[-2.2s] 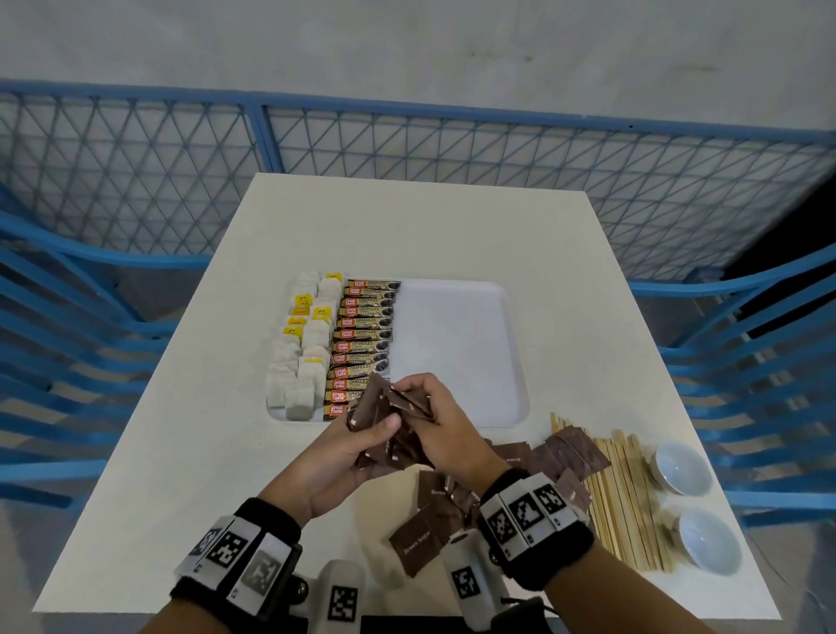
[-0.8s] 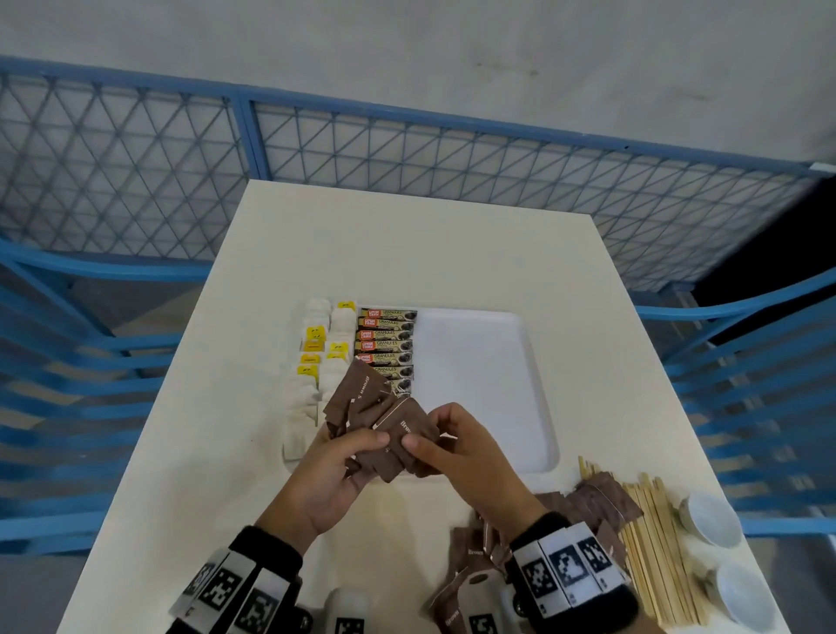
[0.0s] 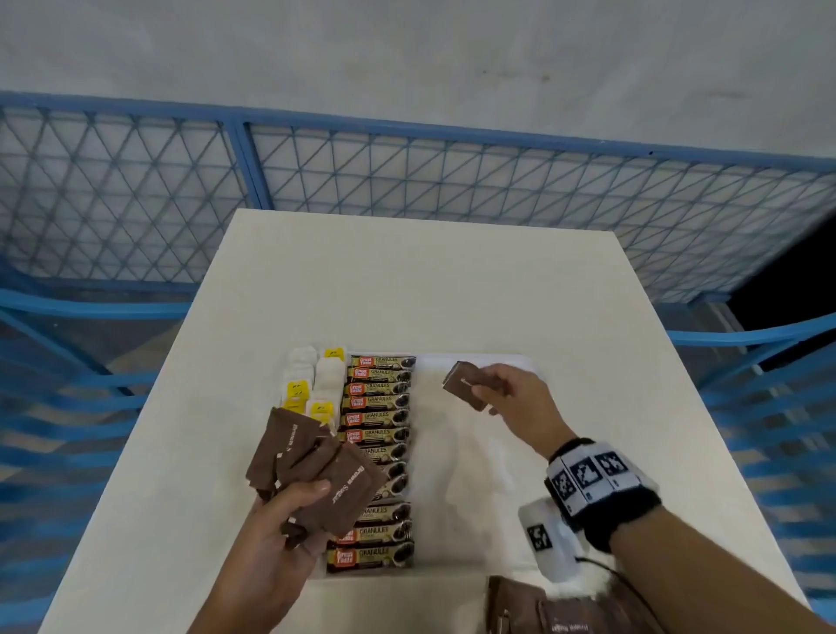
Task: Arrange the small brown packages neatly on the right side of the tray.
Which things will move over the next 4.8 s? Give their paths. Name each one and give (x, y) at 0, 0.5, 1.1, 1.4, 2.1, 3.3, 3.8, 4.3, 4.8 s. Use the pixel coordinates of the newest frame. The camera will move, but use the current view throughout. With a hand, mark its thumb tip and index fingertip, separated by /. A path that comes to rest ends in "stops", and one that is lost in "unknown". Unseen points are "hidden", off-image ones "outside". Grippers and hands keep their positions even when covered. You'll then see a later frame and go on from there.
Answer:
bunch of brown sugar packets: (311, 471) (329, 474) (333, 478) (347, 459) (365, 437) (339, 428) (343, 431) (355, 428) (355, 433)
brown sugar packet: (468, 384) (438, 355) (428, 352) stops
brown sugar packet: hidden hidden hidden hidden (442, 416) (473, 345) stops
left hand: (330, 488)/(332, 440) (348, 488)/(352, 452) (361, 485)/(343, 443) (365, 475)/(365, 437) (406, 469)/(392, 423) (345, 432)/(355, 410) (350, 440)/(358, 411) (385, 429)/(366, 397) (397, 425)/(380, 400)
right hand: (474, 392)/(473, 387) (443, 358)/(447, 337) (435, 350)/(446, 318) (422, 344)/(424, 357) (420, 414)/(398, 390) (482, 356)/(483, 353) (476, 356)/(484, 353) (461, 349)/(465, 349) (409, 412)/(405, 409)

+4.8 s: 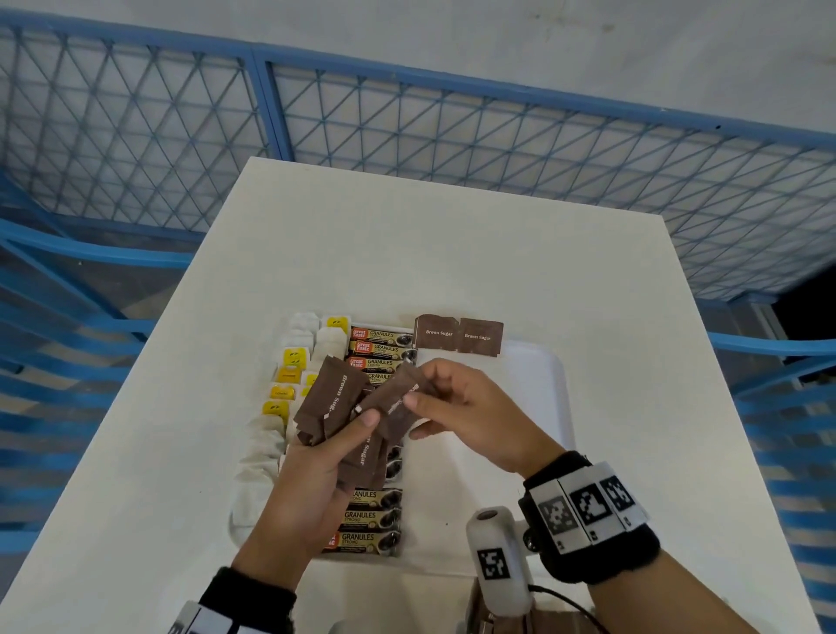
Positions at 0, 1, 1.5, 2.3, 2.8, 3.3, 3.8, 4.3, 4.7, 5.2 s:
bunch of brown sugar packets: (341, 418) (345, 413) (331, 407) (342, 405) (335, 405) (354, 409) (347, 408) (346, 406) (349, 413) (362, 414)
brown sugar packet: (398, 399) (409, 397) (442, 335) stops
brown sugar packet: hidden hidden hidden hidden (391, 414) (416, 441) (430, 411) (487, 343) (480, 340) (480, 340)
left hand: (387, 417)/(375, 383) (378, 411)/(374, 385) (336, 403)/(355, 380) (355, 401)/(352, 372) (364, 408)/(361, 379) (404, 422)/(389, 395) (377, 408)/(375, 387) (357, 410)/(365, 384) (360, 417)/(368, 390) (374, 416)/(371, 391)
right hand: (406, 399)/(401, 395) (423, 407)/(426, 398) (457, 342)/(459, 337) (440, 333)/(451, 332) (393, 424)/(397, 421) (418, 422)/(414, 424) (438, 425)/(434, 420) (493, 352)/(499, 349) (492, 347)/(498, 345) (457, 339)/(465, 332)

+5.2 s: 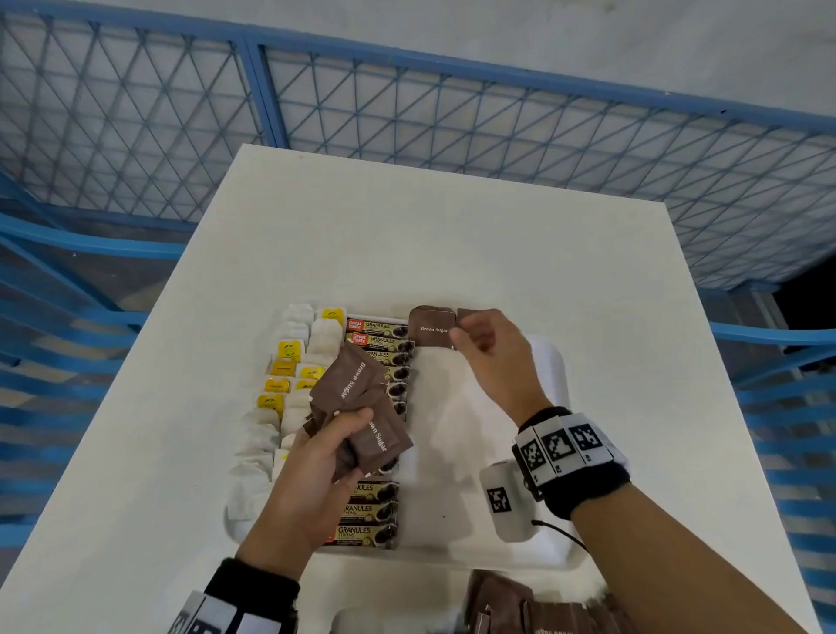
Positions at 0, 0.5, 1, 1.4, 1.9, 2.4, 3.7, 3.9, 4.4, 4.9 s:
bunch of brown sugar packets: (357, 408) (369, 430) (354, 417) (333, 412) (332, 416) (335, 418) (334, 420) (333, 421) (337, 423) (342, 422)
brown sugar packet: hidden (384, 372) (402, 403) (372, 384) (445, 332) (433, 335) stops
brown sugar packet: hidden hidden hidden hidden hidden hidden (434, 382) (478, 358) (478, 339) (477, 340)
left hand: (369, 410)/(366, 384) (384, 425)/(387, 399) (375, 403)/(371, 374) (353, 398)/(343, 373) (352, 417)/(344, 391) (354, 418)/(349, 394) (353, 400)/(357, 384) (346, 404)/(353, 390) stops
right hand: (454, 331)/(462, 323) (396, 365)/(394, 361) (397, 399)/(399, 325) (387, 399)/(391, 395) (461, 338)/(463, 333) (449, 336)/(454, 332) (452, 385)/(447, 375) (490, 362)/(493, 354) (490, 341)/(497, 338) (491, 336)/(508, 322)

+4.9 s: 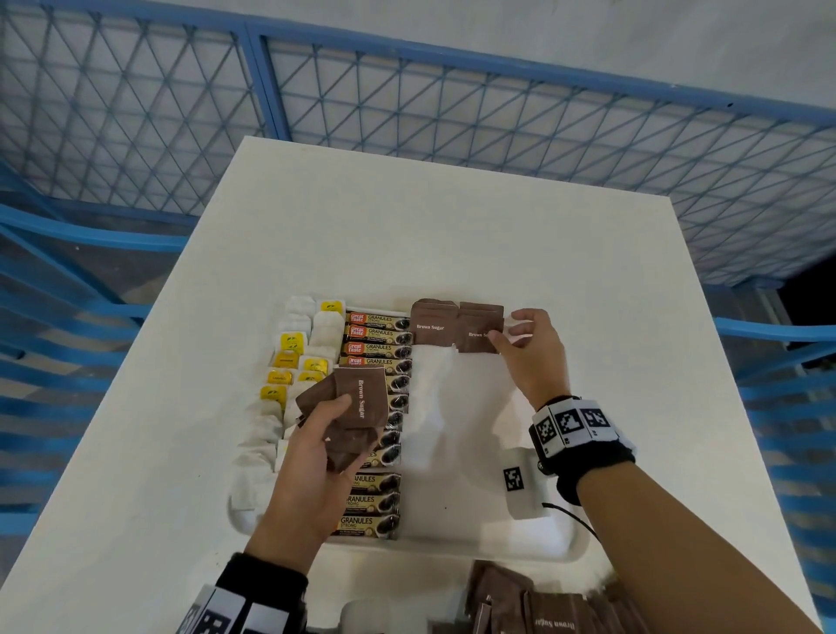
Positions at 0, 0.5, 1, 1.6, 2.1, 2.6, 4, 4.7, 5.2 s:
bunch of brown sugar packets: (345, 413) (345, 421) (344, 429) (330, 426) (336, 426) (341, 422) (369, 444) (366, 439) (359, 448)
brown sugar packet: hidden (391, 397) (410, 411) (424, 368) (436, 336) (432, 335) (433, 342) stops
left hand: (348, 396)/(352, 377) (369, 407)/(370, 379) (379, 426)/(378, 402) (353, 412)/(362, 400) (345, 411)/(361, 393) (350, 409)/(360, 387) (380, 432)/(385, 409) (381, 426)/(378, 402) (386, 429)/(386, 402)
right hand: (493, 329)/(511, 315) (395, 401)/(397, 400) (416, 414)/(410, 413) (437, 378)/(437, 374) (450, 338)/(456, 331) (445, 336)/(461, 320) (498, 355)/(504, 349) (492, 342)/(509, 329) (404, 402)/(404, 404)

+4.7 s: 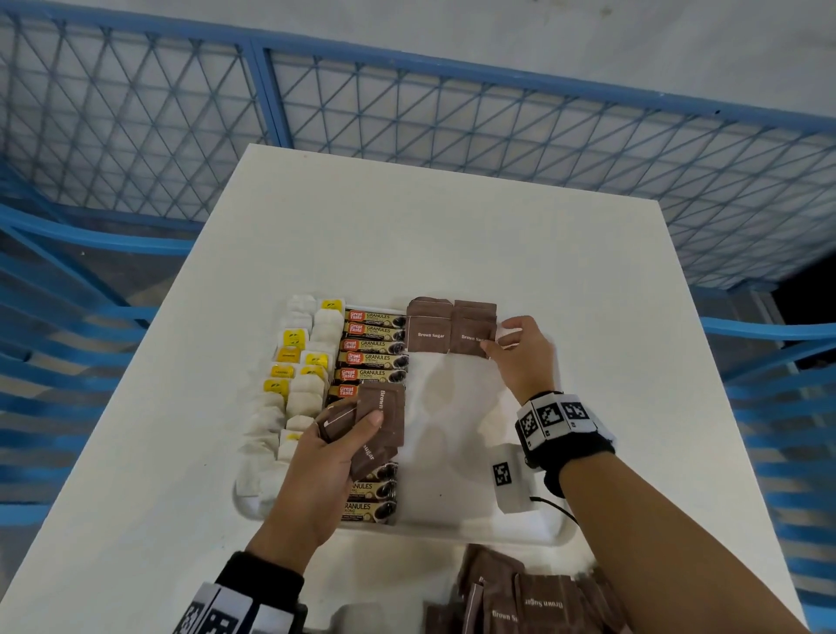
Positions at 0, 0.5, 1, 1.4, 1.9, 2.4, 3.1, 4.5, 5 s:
bunch of brown sugar packets: (364, 426) (357, 433) (346, 430) (340, 434) (339, 450) (346, 444) (346, 426) (367, 429) (366, 430)
brown sugar packet: hidden (386, 411) (407, 414) (403, 407) (439, 347) (428, 343) stops
left hand: (379, 414)/(376, 393) (383, 415)/(383, 392) (382, 420)/(375, 399) (367, 418)/(365, 401) (348, 438)/(358, 407) (358, 437)/(359, 413) (362, 414)/(364, 398) (384, 431)/(383, 406) (372, 402)/(388, 399)
right hand: (486, 338)/(502, 326) (401, 391)/(400, 393) (414, 410)/(407, 411) (409, 420)/(402, 409) (448, 358)/(455, 365) (438, 349)/(448, 342) (399, 368)/(395, 402) (483, 347)/(503, 338) (397, 434)/(409, 427)

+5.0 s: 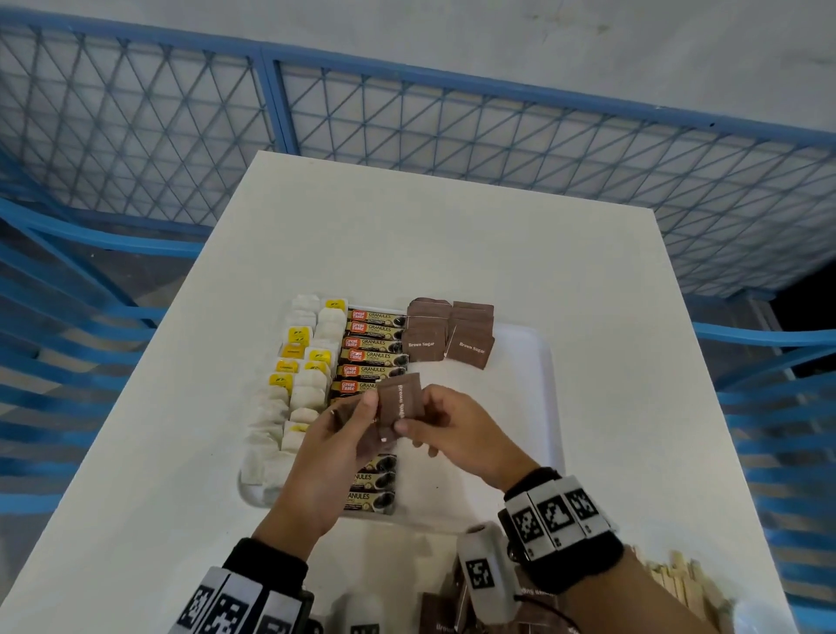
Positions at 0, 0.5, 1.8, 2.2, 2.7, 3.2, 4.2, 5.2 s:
brown sugar packet: (400, 403) (467, 372) (469, 357) stops
brown sugar packet: hidden (394, 417) (429, 351) stops
bunch of brown sugar packets: hidden hidden hidden hidden outside outside outside (422, 595)
left hand: (372, 394)/(387, 392) (392, 413)/(390, 381) (425, 347)/(413, 324) (443, 498)/(448, 486) outside/(438, 601) outside/(435, 616) outside/(489, 596) (452, 590)/(451, 557)
right hand: (396, 425)/(407, 419) (478, 377)/(478, 375) (481, 350)/(500, 345) (493, 438)/(500, 443) outside/(488, 586) outside outside/(476, 614) (597, 575)/(596, 524)

